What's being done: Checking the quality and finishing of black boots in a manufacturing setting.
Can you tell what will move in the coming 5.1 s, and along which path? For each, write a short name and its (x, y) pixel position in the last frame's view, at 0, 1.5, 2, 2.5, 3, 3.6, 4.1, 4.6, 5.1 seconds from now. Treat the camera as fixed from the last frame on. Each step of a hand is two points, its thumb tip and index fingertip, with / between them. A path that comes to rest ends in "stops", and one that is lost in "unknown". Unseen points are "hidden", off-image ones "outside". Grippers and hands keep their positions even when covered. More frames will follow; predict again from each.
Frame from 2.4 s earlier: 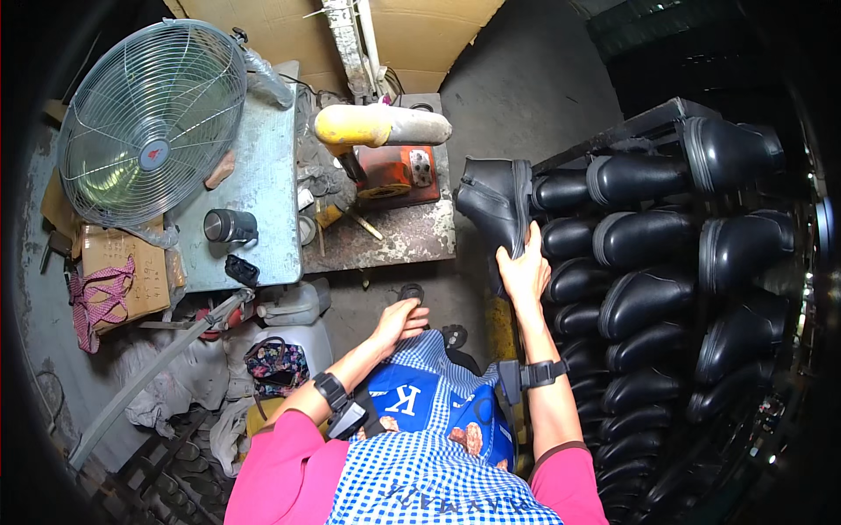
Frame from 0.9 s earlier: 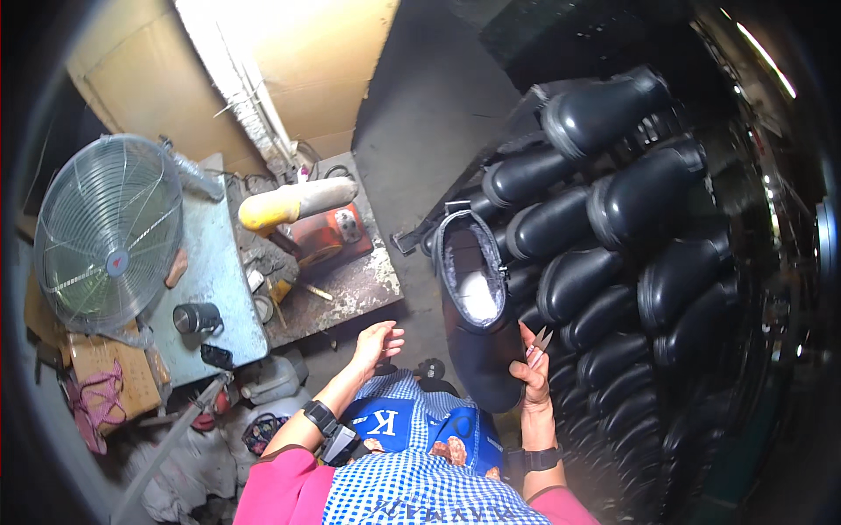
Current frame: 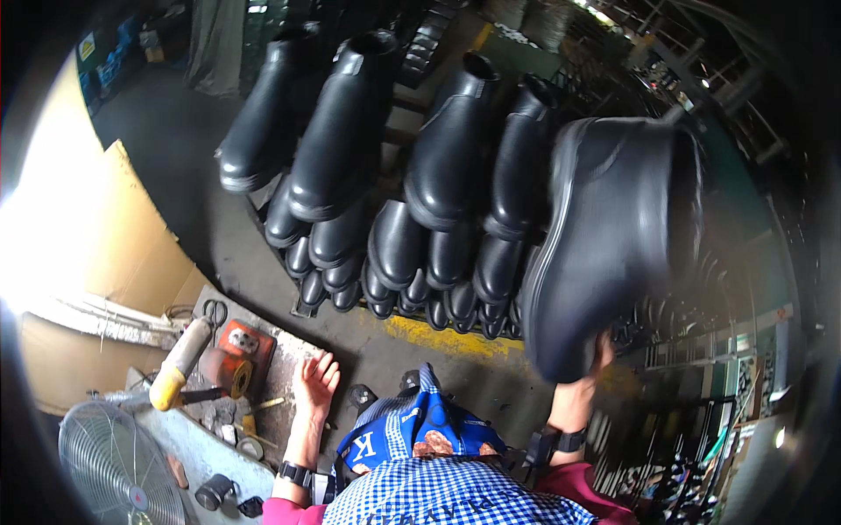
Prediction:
black ankle boot: (605, 236) (582, 197) stops
black ankle boot: hidden (447, 321) (316, 358) (311, 356) (324, 391) (323, 383) (328, 364) (287, 341) (258, 334)
small thread snips: hidden hidden hidden (364, 343) (397, 344) (385, 346) (377, 348) (322, 326) hidden
left hand: (302, 360)/(320, 354) (374, 389)/(381, 326) (319, 377)/(296, 372) (336, 382)/(294, 380) (266, 394)/(286, 365) (282, 380)/(297, 351) (286, 376)/(310, 357) (320, 449)/(327, 442) (331, 464)/(335, 458)
right hand: (602, 336)/(589, 318) (521, 328)/(512, 306) (369, 377)/(381, 373) (356, 367)/(361, 381) (383, 365)/(382, 356) (376, 398)/(353, 369) (370, 357)/(361, 366) (311, 332)/(309, 341) (278, 324)/(278, 333)

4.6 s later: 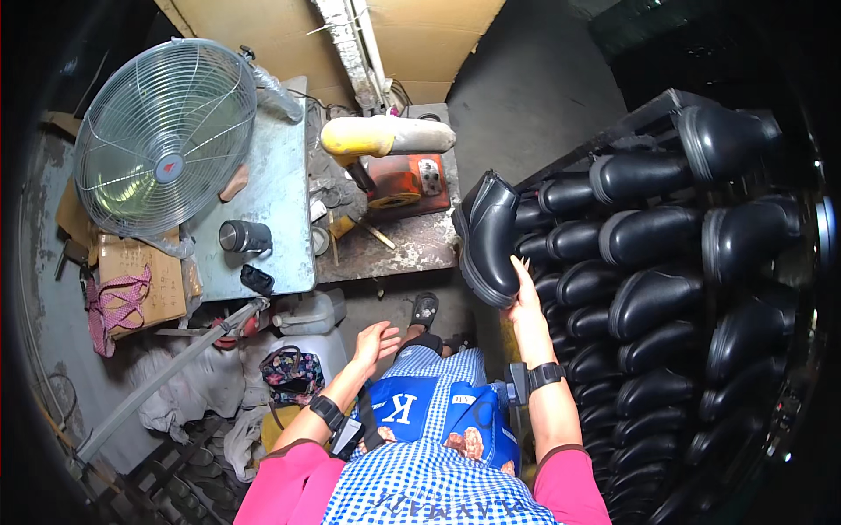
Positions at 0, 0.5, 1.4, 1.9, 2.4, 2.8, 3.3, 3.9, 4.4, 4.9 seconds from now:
black ankle boot: (489, 239) (469, 200) (612, 356) (700, 510) (707, 475) stops
black ankle boot: hidden hidden hidden hidden (683, 511) (684, 509) (712, 395) (528, 321) (517, 341) (522, 343)
small thread snips: (524, 266) hidden hidden outside outside hidden hidden hidden (593, 354) (596, 342)
left hand: (381, 325)/(390, 324) (366, 339)/(373, 336) (391, 305)/(394, 308) (436, 289)/(437, 293) (436, 293)/(438, 295) (456, 296)/(455, 301) (609, 397)/(617, 327) (522, 363)/(502, 292) (500, 377)/(487, 310) (499, 376)/(491, 311)
right hand: (512, 259)/(499, 260) (494, 216)/(482, 220) (592, 453)/(644, 389) outside/(677, 517) outside outside (642, 484)/(658, 467) (601, 400)/(593, 376) (592, 361)/(607, 349) (599, 354)/(609, 346)

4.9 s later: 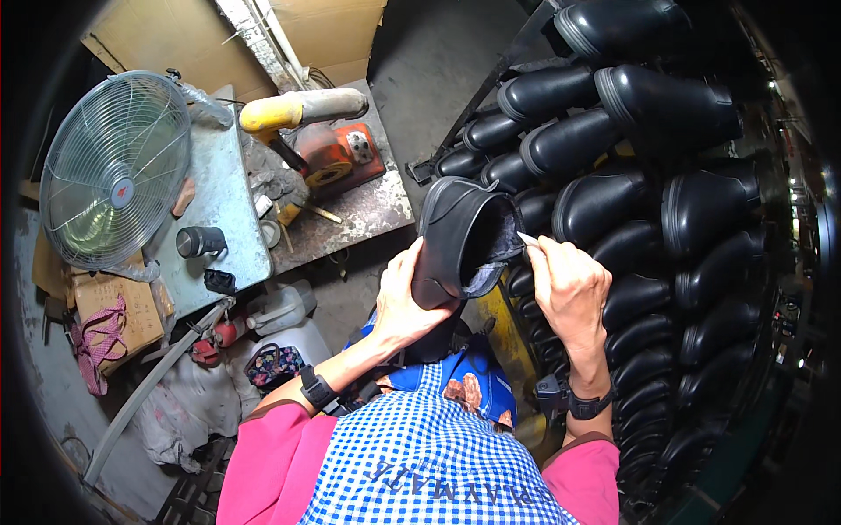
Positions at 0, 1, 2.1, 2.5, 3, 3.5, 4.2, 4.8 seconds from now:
black ankle boot: (457, 262) (464, 255) (455, 262) (454, 258) (459, 265) (465, 266) (723, 365) (701, 388)
small thread snips: (530, 241) (515, 264) (513, 263) (503, 271) (501, 275) (557, 261) hidden hidden
left hand: (448, 305)/(421, 240) (454, 301)/(426, 237) (444, 285)/(444, 256) (423, 276)/(448, 263) (429, 294)/(446, 266) (446, 308)/(445, 243) (599, 260)/(602, 231) (600, 141)/(589, 129)
right hand: (537, 254)/(545, 243) (524, 274)/(538, 275) (485, 267)/(490, 260) (487, 279)/(491, 263) (483, 281)/(490, 295) (523, 265)/(507, 278) (656, 430)/(673, 409) (686, 421)/(673, 421)

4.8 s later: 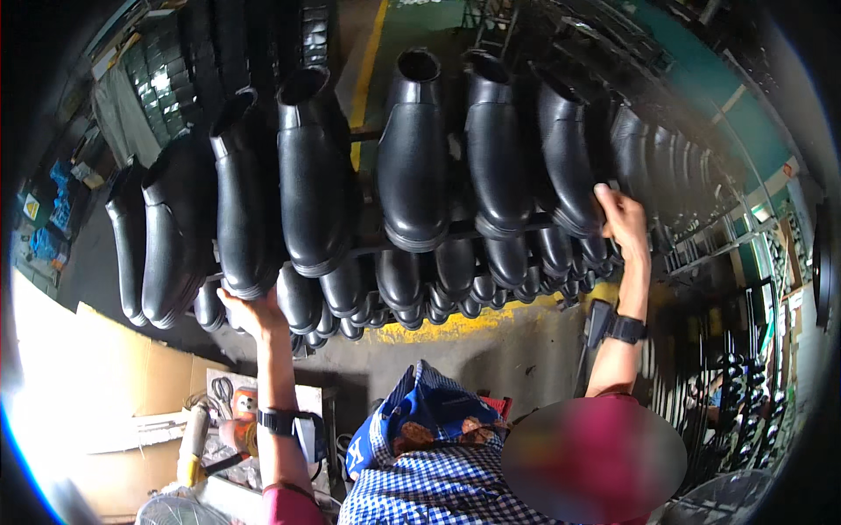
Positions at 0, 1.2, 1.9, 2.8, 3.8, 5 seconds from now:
black ankle boot: (572, 155) (502, 129) (502, 129) (502, 129) hidden hidden
black ankle boot: hidden hidden (482, 100) (414, 132) (243, 379) (272, 410)
small thread snips: hidden (559, 192) (462, 209) hidden hidden (320, 356)
wheeled metal rack of black boots: (427, 262) (361, 222) (290, 202) stops
left hand: (228, 282)/(232, 271) (171, 267)/(180, 259) (305, 217)/(330, 230) (333, 290)/(347, 274) (284, 392)/(247, 416) (253, 425)/(262, 396)
right hand: (605, 193)/(603, 206) (545, 180)/(545, 174) (429, 200)/(424, 202) (510, 221)/(474, 213) (295, 382)/(297, 385) (313, 372)/(324, 377)

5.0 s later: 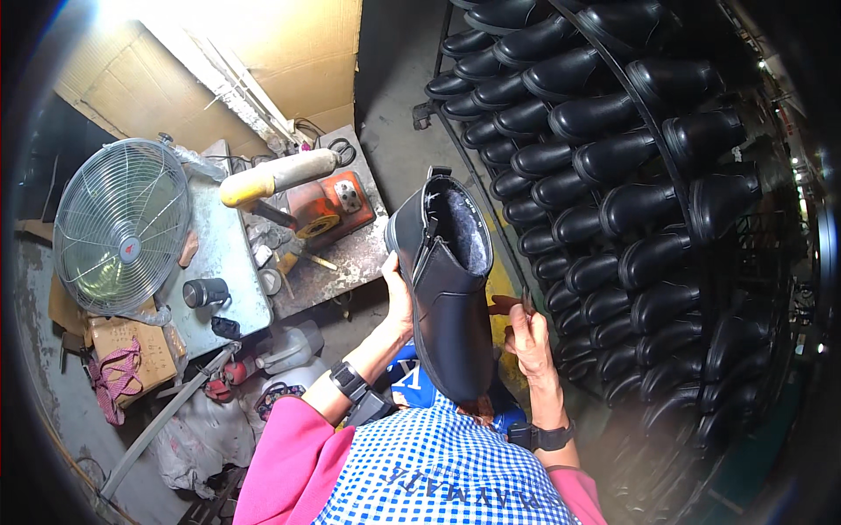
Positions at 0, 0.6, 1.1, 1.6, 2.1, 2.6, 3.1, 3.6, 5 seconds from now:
black ankle boot: (447, 282) (466, 288) (447, 269) (405, 233) (376, 204) (400, 231) (452, 249) (504, 262) (569, 301)
small thread snips: (528, 304) hidden hidden (458, 246) (456, 246) (455, 246) (501, 320) (553, 288) (605, 314)
left hand: (390, 251)/(430, 245) (414, 248)/(457, 251) (397, 240)/(440, 238) (360, 308)/(371, 308) (355, 329)/(365, 326) (352, 306)/(362, 304) (460, 279)/(440, 241) (498, 304)/(472, 239) (548, 338)/(557, 273)
right hand: (513, 308)/(497, 310) (553, 260)/(568, 237) (495, 311)/(470, 317) (446, 247)/(436, 253) (411, 212)/(405, 219) (428, 262)/(437, 242) (475, 323)/(509, 277) (550, 296)/(566, 281) (600, 325)/(615, 307)

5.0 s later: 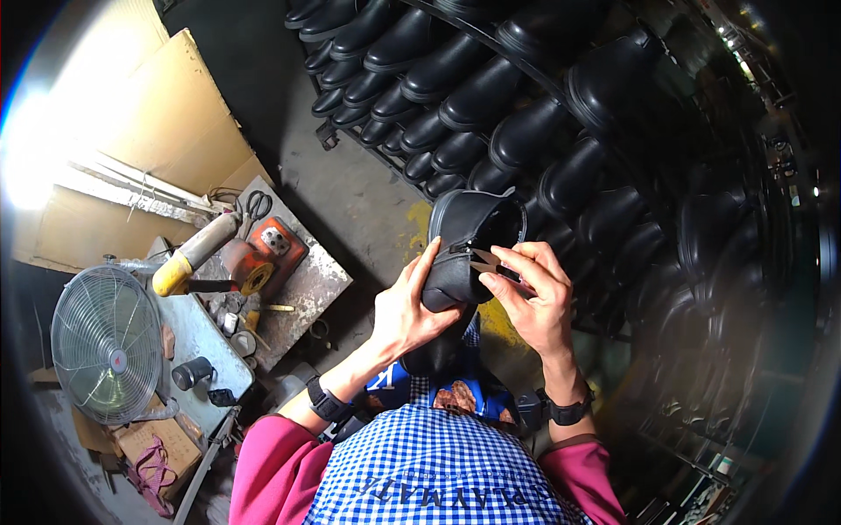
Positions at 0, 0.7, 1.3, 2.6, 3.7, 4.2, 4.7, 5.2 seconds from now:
black ankle boot: (463, 262) (480, 271) (500, 278) (672, 139) hidden hidden hidden hidden
black ankle boot: hidden hidden hidden (710, 213) (399, 268) (411, 306) stops
small thread snips: (490, 262) (509, 271) hidden (643, 332) (454, 268) (467, 279) (462, 282) (443, 276)
left hand: (457, 308)/(434, 240) (473, 317)/(458, 245) (487, 323)/(475, 249) (711, 197)/(699, 190) (403, 311)/(379, 258) (421, 350)/(402, 292) (411, 346)/(391, 293) (413, 346)/(394, 292)
right hand: (489, 278)/(499, 251) (506, 284)/(518, 258) (576, 286)/(581, 274) (639, 325)/(640, 323) (431, 291)/(437, 298) (448, 291)/(445, 313) (451, 292)/(466, 271) (439, 281)/(454, 267)

